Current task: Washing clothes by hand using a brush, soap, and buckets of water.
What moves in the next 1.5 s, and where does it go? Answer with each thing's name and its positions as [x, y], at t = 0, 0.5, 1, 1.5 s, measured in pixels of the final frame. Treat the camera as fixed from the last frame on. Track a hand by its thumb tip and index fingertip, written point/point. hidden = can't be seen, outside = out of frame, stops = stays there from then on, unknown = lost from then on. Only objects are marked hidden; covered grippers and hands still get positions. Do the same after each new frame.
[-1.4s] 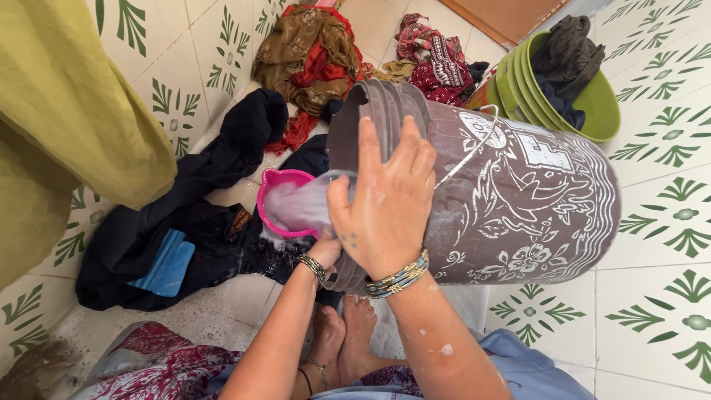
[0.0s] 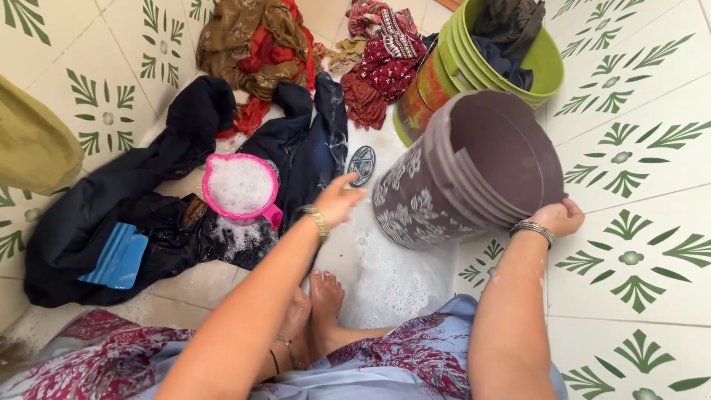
brown bucket with white floral pattern: [467, 172] [486, 187] [433, 192] [433, 192]
pink plastic mug: [241, 187] [241, 187] [241, 187] [245, 207]
left hand: [363, 192]/[356, 175] [263, 209]/[258, 198] [163, 272]/[126, 282] [138, 284]/[130, 306]
right hand: [563, 202]/[569, 192] [461, 173]/[485, 172] [326, 202]/[330, 186] [267, 237]/[264, 236]

